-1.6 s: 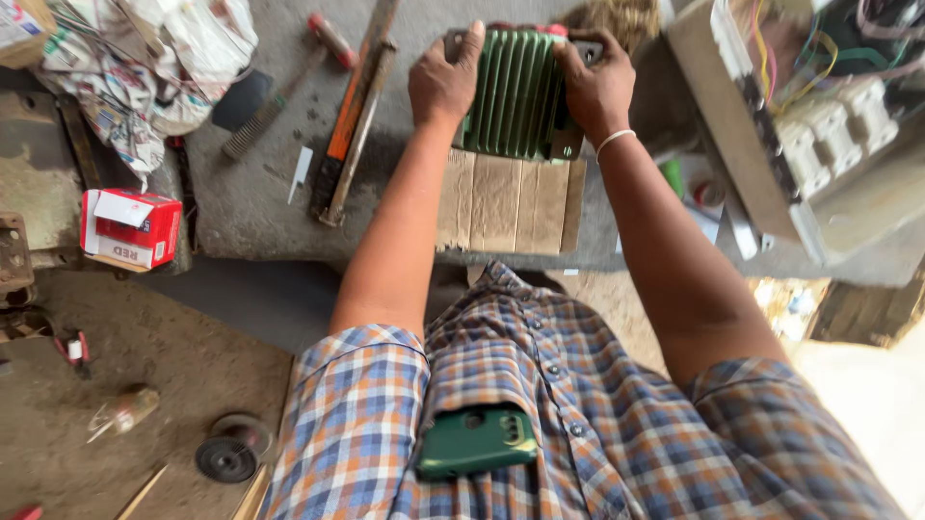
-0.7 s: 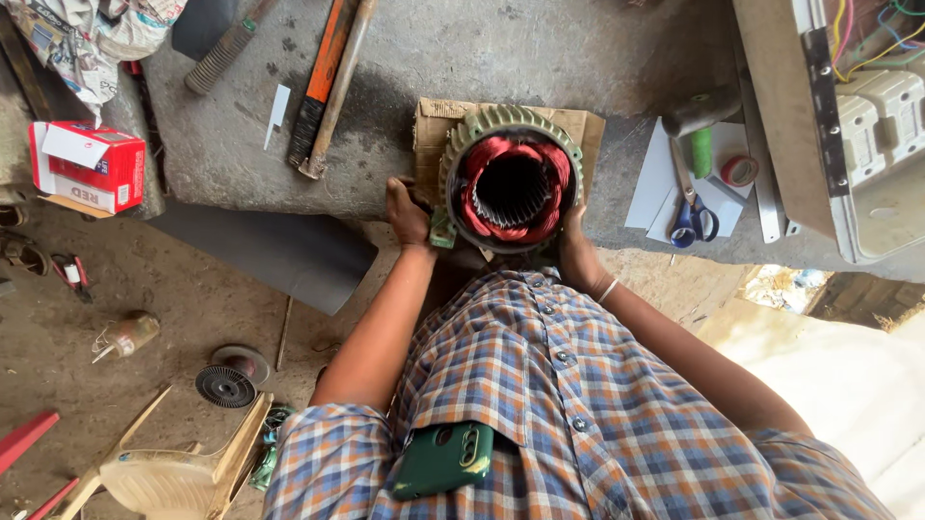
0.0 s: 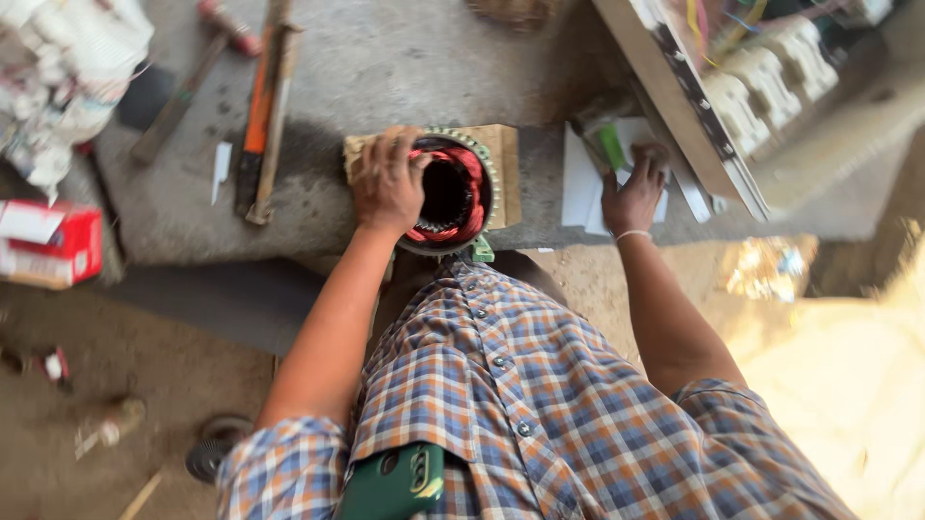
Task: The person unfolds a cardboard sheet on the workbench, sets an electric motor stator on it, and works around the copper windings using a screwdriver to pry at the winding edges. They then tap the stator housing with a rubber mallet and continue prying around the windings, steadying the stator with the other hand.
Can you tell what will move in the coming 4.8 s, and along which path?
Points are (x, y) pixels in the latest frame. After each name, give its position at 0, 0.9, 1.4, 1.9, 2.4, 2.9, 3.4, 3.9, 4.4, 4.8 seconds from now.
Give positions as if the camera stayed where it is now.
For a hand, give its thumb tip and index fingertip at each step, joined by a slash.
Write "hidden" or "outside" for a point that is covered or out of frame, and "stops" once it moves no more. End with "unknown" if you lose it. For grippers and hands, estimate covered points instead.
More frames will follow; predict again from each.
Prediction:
green-handled mallet: (603, 127) (480, 138) (507, 111) (523, 141) (477, 136) (434, 146) (536, 175) (492, 217) (443, 207) (462, 205)
left hand: (428, 153)/(416, 128) (421, 130)/(425, 116) (420, 128)/(422, 113) (410, 131)/(415, 118) (417, 164)/(386, 125) (395, 159)/(378, 127) (400, 160)/(385, 126) (361, 208)/(354, 177) (304, 236)/(301, 215) (311, 235)/(312, 215)
right hand: (605, 164)/(642, 140) (480, 171)/(489, 137) (509, 148)/(521, 134) (520, 171)/(526, 154) (487, 168)/(501, 148) (455, 189)/(468, 175) (536, 201)/(535, 201) (498, 247)/(495, 240) (458, 231)/(467, 215) (457, 238)/(464, 237)

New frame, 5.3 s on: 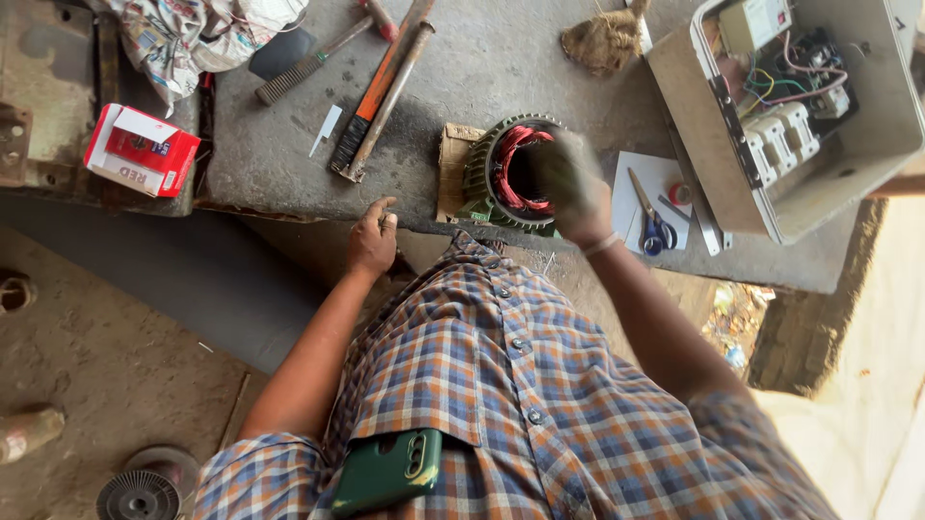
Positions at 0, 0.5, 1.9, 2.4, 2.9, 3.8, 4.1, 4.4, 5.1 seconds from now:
green motor stator with copper windings: (515, 172) (530, 169) (511, 193) stops
green-handled mallet: (564, 166) (570, 94) hidden hidden hidden hidden hidden hidden hidden
long thin metal rod: (234, 409) (234, 409) (234, 409) (234, 409) (234, 409) (234, 409) (234, 409) (234, 409) (327, 345)
left hand: (394, 212)/(392, 196) (491, 172)/(466, 145) (461, 409)/(446, 405) (336, 417)/(321, 413) (391, 449)/(383, 448) (241, 478)/(239, 473) (215, 417)/(220, 415) (220, 385)/(245, 407) (249, 465)/(262, 463)
right hand: (549, 164)/(555, 156) (560, 128)/(565, 127) unknown

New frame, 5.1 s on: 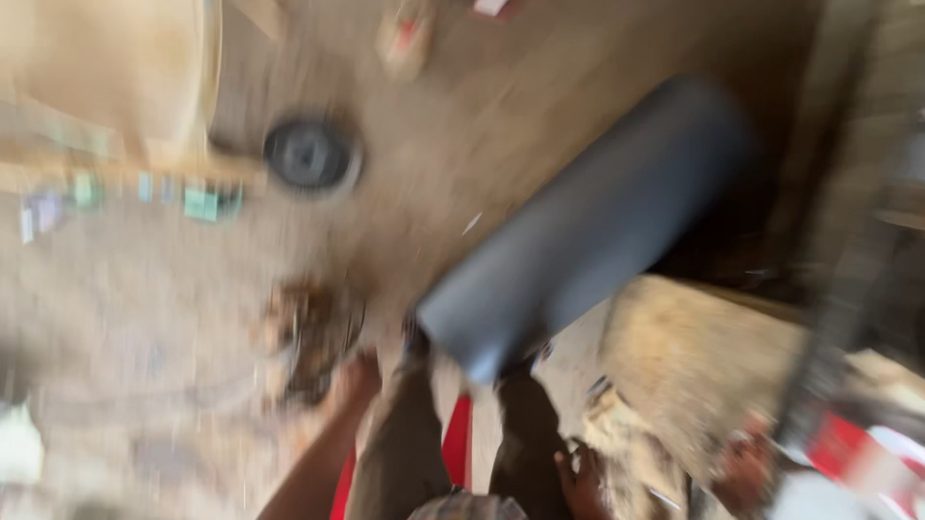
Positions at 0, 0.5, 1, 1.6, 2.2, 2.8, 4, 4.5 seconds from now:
long thin metal rod: (500, 436) outside outside outside outside outside outside outside
left hand: (384, 352)/(376, 352) outside outside outside (759, 301)/(741, 302) outside outside outside
right hand: (552, 436)/(565, 420) outside outside outside outside outside outside outside

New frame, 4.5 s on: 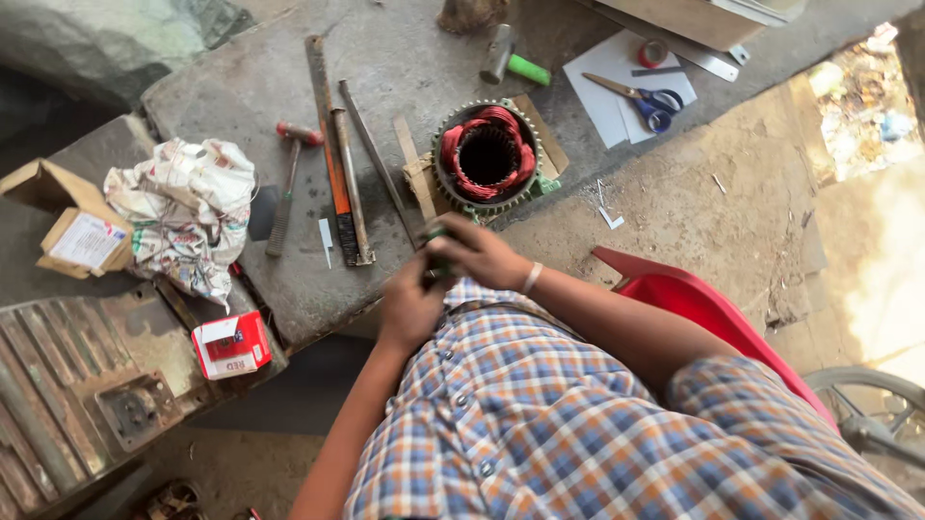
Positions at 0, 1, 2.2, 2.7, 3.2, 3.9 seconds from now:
green motor stator with copper windings: (487, 156) (483, 177) (479, 178) (483, 182) (491, 181) (487, 168)
green-handled screwdriver: (438, 257) (500, 262) (520, 224) (519, 217) (530, 222) (557, 204)
left hand: (450, 273)/(440, 249) (515, 177)/(533, 173) (504, 179)/(522, 171) (509, 174)/(526, 168) (519, 168)/(537, 166) (511, 172)/(519, 151)
right hand: (432, 245)/(420, 236) (505, 269)/(492, 257) (512, 237)/(508, 221) (512, 223)/(518, 207) (513, 230)/(522, 211) (552, 235)/(557, 198)

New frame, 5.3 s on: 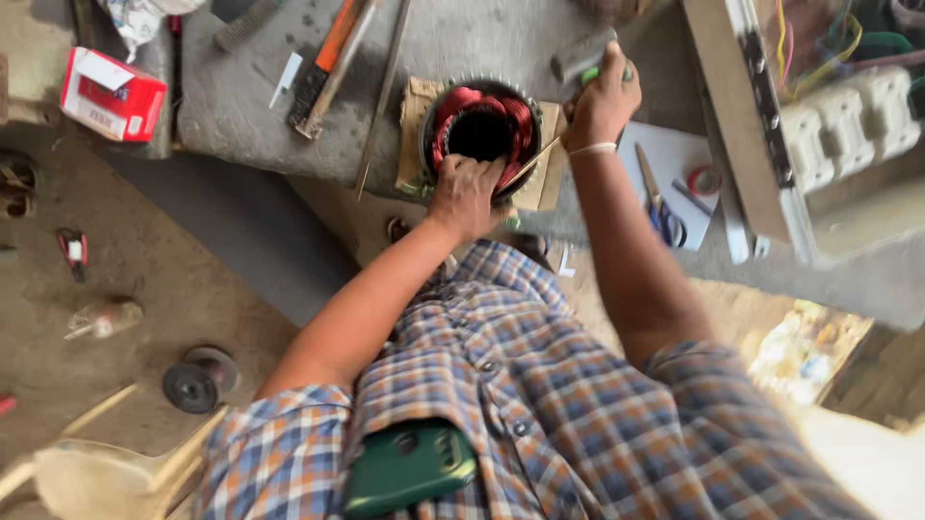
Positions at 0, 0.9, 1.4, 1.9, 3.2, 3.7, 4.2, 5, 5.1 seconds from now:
green-handled screwdriver: (556, 140) (564, 130) (566, 106) (463, 150) (469, 213) (469, 217) (468, 215) (461, 198) (405, 221)
left hand: (512, 216)/(497, 161) (506, 189)/(500, 159) (498, 189)/(495, 160) (491, 195)/(493, 167) (331, 298)/(334, 287) (336, 270)/(338, 255) (420, 205)/(433, 136) (428, 204)/(460, 158) (426, 210)/(455, 146)
right hand: (630, 49)/(611, 79) (584, 37)/(583, 47) (559, 48)/(561, 66) (462, 158)/(460, 135) (387, 249)/(398, 236) (395, 260)/(399, 252) (402, 254)/(407, 247) (382, 223)/(392, 212) (388, 220)/(398, 213)

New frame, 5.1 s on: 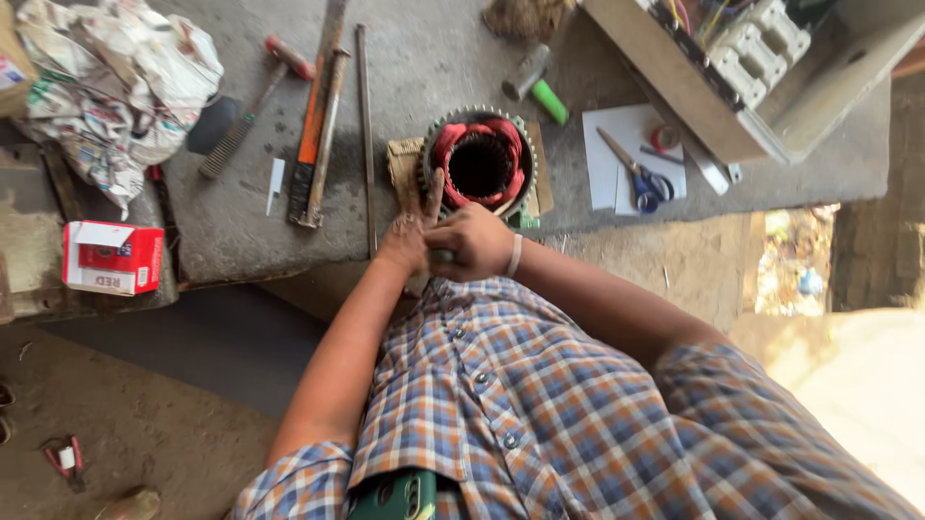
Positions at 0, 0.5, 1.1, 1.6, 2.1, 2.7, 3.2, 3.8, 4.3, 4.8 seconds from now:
green-handled screwdriver: (445, 253) (541, 159) (530, 127) (521, 113) (500, 108) (565, 233) (550, 219) (548, 183) (540, 186) (539, 180)
left hand: (441, 251)/(449, 184) (514, 228)/(491, 177) (506, 200)/(486, 184) (501, 202)/(488, 192) (501, 199)/(483, 188) (485, 155)/(491, 133) (475, 155)/(489, 135) stops
right hand: (429, 258)/(437, 247) (511, 140)/(522, 155) (515, 99)/(525, 88) (491, 67)/(509, 84) (453, 64)/(466, 82) (585, 258)/(575, 237) (563, 234)/(547, 228) (553, 198)/(540, 183) (546, 200)/(535, 196) (553, 201)/(539, 184)

